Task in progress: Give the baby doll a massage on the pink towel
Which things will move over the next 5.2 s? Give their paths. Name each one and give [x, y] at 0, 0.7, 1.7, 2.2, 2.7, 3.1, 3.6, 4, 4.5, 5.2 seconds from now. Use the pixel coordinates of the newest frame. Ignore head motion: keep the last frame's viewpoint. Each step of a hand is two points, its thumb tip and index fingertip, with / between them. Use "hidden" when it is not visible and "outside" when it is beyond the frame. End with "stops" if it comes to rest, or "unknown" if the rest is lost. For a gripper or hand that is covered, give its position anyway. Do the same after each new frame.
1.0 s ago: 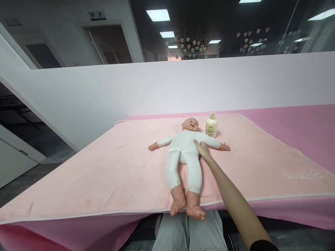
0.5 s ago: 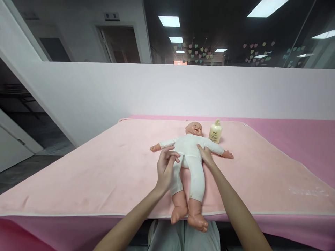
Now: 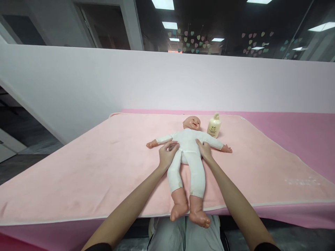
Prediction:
baby doll in white bodysuit: [187, 149] [186, 148] [195, 154] stops
left hand: [178, 145]/[178, 143] [167, 144]/[170, 140] [188, 159]/[179, 143] [187, 140]/[182, 128] unknown
right hand: [196, 139]/[197, 143] [213, 113]/[208, 114] unknown

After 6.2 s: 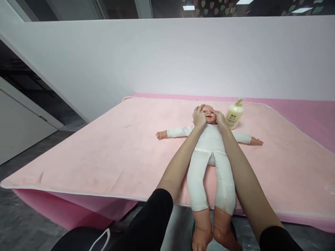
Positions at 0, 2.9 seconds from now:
left hand: [200, 111]/[204, 105] [197, 115]/[198, 112]

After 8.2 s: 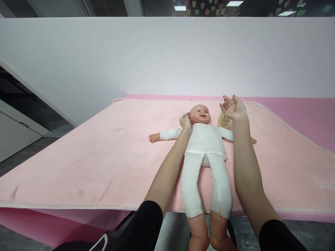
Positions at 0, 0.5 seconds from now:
right hand: [232, 96]/[228, 95] [232, 96]/[223, 100]

